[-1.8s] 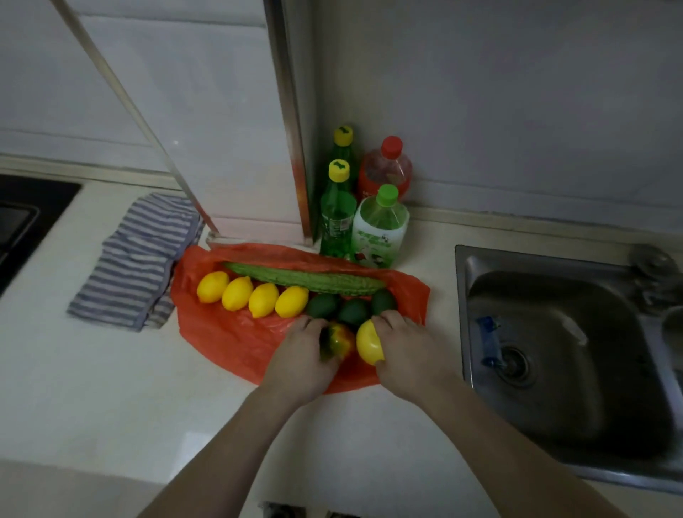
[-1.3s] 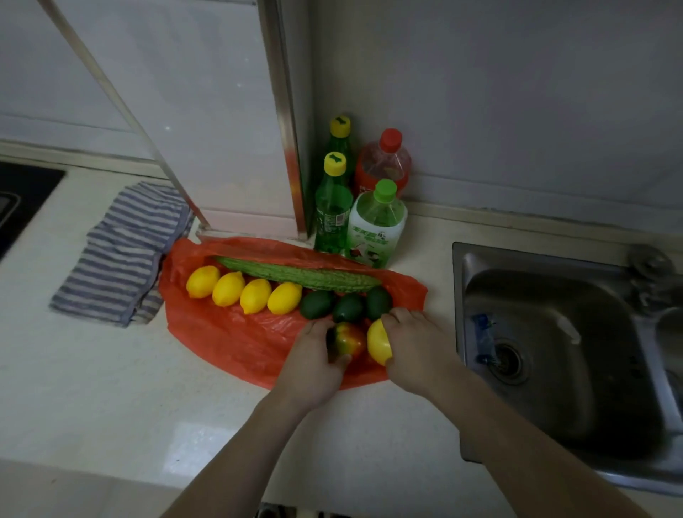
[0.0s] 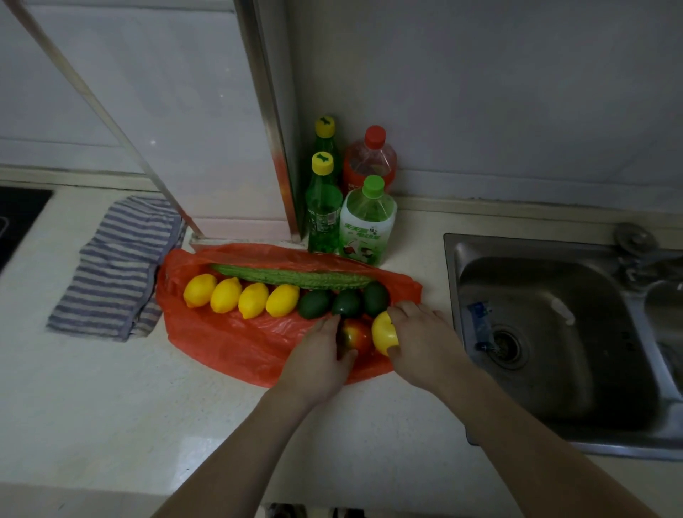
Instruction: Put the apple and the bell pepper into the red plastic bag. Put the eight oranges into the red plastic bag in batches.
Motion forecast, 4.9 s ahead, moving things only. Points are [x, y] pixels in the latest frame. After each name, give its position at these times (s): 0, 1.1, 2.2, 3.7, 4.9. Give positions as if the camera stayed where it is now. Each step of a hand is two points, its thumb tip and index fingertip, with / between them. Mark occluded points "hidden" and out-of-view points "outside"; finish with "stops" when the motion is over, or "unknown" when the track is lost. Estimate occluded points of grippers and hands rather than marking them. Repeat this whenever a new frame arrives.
red-green bell pepper: [354, 336] [289, 388] hidden hidden hidden
left hand: [357, 346]/[342, 306] [236, 342]/[257, 298] outside outside outside
right hand: [391, 346]/[386, 311] [323, 394]/[357, 345] unknown

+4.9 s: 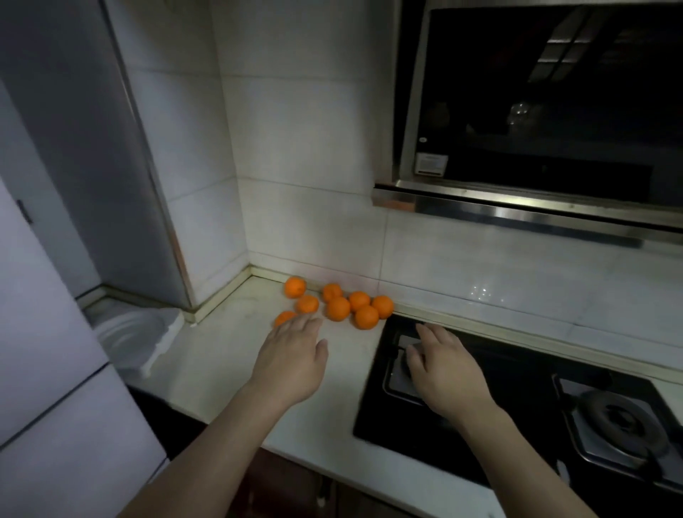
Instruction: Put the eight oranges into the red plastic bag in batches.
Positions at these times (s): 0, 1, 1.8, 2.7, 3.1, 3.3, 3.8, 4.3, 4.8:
orange: [338, 309] [338, 309] [341, 308] [311, 323] [298, 345] [310, 348] [474, 413] outside outside
orange: [366, 317] [366, 317] [363, 316] [350, 325] [354, 354] [368, 365] [569, 459] outside outside
left hand: [324, 337]/[320, 314] [331, 297]/[328, 287] [342, 314]/[344, 297] [312, 332]/[311, 307] [299, 361]/[298, 323] [309, 367]/[310, 322] [484, 445]/[485, 379] outside outside
right hand: [410, 345]/[418, 323] [366, 301]/[371, 297] [358, 317]/[362, 304] [341, 335]/[354, 309] [338, 366]/[361, 332] [351, 380]/[375, 340] [550, 483]/[594, 429] outside outside

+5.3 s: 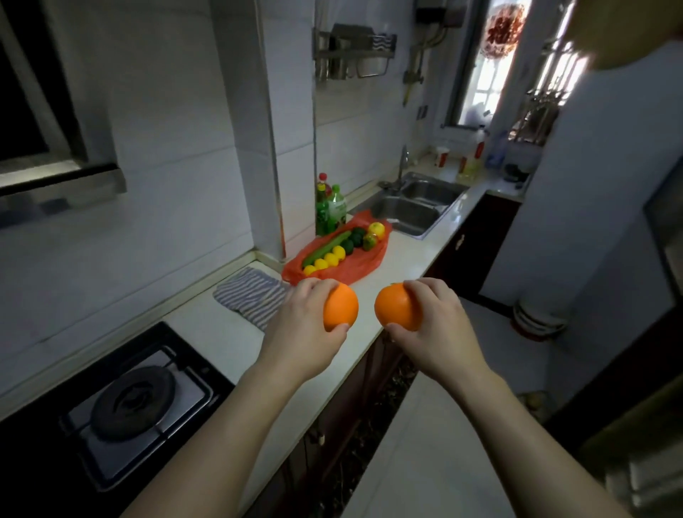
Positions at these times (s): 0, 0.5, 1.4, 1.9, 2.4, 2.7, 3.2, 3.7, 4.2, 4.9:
orange: [338, 307] [407, 252] [371, 221] [352, 224] [346, 244] [349, 255] stops
orange: [398, 307] [452, 253] [405, 215] [379, 214] [362, 230] [361, 238] [361, 246] stops
left hand: [348, 323]/[335, 279] [420, 259]/[409, 227] [383, 221]/[367, 205] [362, 221]/[347, 210] [356, 238]/[342, 232] [359, 246]/[345, 243] [358, 248]/[346, 247] [359, 249]/[345, 244] [360, 248]/[345, 243] [347, 245]/[334, 238]
right hand: [388, 325]/[405, 280] [448, 262]/[459, 230] [406, 220]/[403, 200] [378, 216]/[376, 204] [368, 231]/[359, 222] [368, 238]/[357, 229] [366, 245]/[353, 237] [367, 248]/[352, 239] [368, 248]/[353, 241] [364, 235]/[354, 228]

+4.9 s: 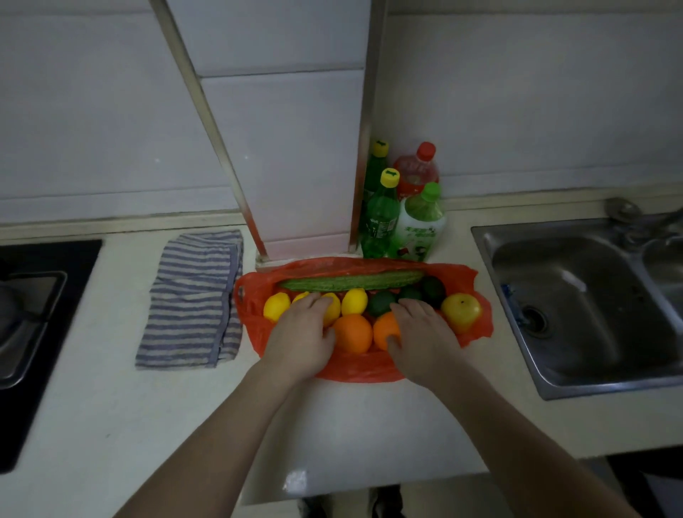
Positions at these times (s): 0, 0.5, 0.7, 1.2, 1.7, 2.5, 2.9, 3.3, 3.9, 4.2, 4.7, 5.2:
left hand: [331, 327]/[330, 294] [282, 317]/[287, 284] [251, 335]/[260, 298] outside/[137, 450] outside unknown
right hand: [386, 332]/[392, 298] [376, 333]/[387, 303] [365, 348]/[378, 311] [351, 506]/[366, 435] outside unknown

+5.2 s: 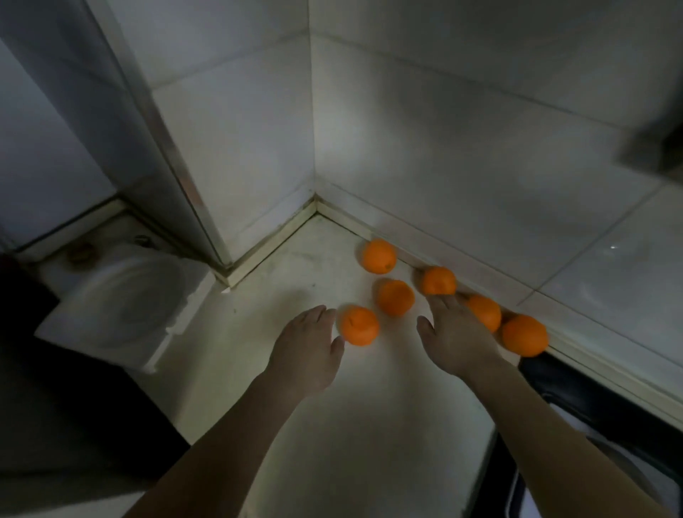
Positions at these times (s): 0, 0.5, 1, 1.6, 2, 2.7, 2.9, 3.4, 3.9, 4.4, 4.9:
orange: [359, 326] [362, 325] [358, 320] [337, 353] [305, 486] outside hidden hidden hidden hidden hidden
orange: [394, 297] [394, 297] [396, 298] [387, 356] [373, 509] hidden hidden hidden hidden hidden hidden
left hand: [343, 334]/[333, 305] [371, 328]/[359, 297] [367, 326]/[353, 289] [348, 379]/[334, 314] outside/[310, 426] unknown
right hand: [417, 314]/[428, 286] [389, 304]/[402, 275] [390, 311]/[400, 279] [382, 390]/[392, 315] outside/[376, 455] unknown

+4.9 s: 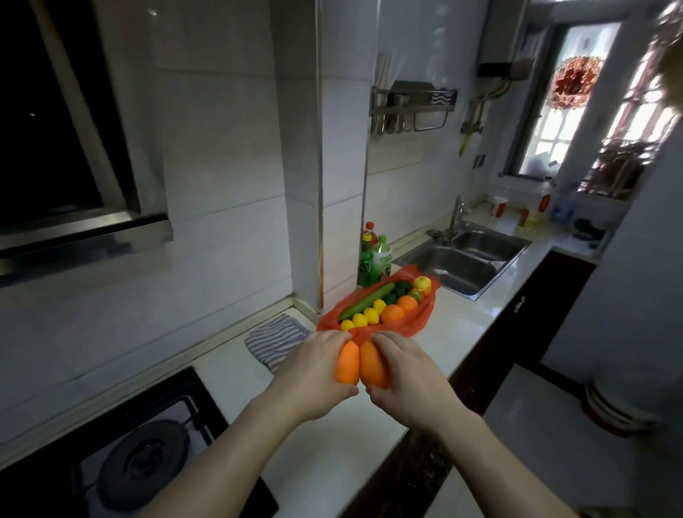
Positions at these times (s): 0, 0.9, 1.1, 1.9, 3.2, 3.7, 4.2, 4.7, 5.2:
orange: [346, 363] [386, 288] [377, 283] [368, 300] [368, 322] stops
orange: [374, 364] [399, 287] [389, 283] [378, 299] [377, 321] stops
left hand: [365, 389]/[355, 335] [396, 304]/[378, 276] [387, 297]/[372, 277] [376, 309]/[364, 300] [378, 325]/[362, 319] [355, 321]/[347, 319] [349, 331]/[350, 330] [358, 341]/[351, 333] [353, 336]/[358, 336]
right hand: [367, 386]/[369, 331] [400, 300]/[388, 269] [389, 295]/[380, 268] [383, 305]/[369, 291] [380, 327]/[366, 316] [380, 325]/[364, 313] [377, 326]/[363, 320] stops

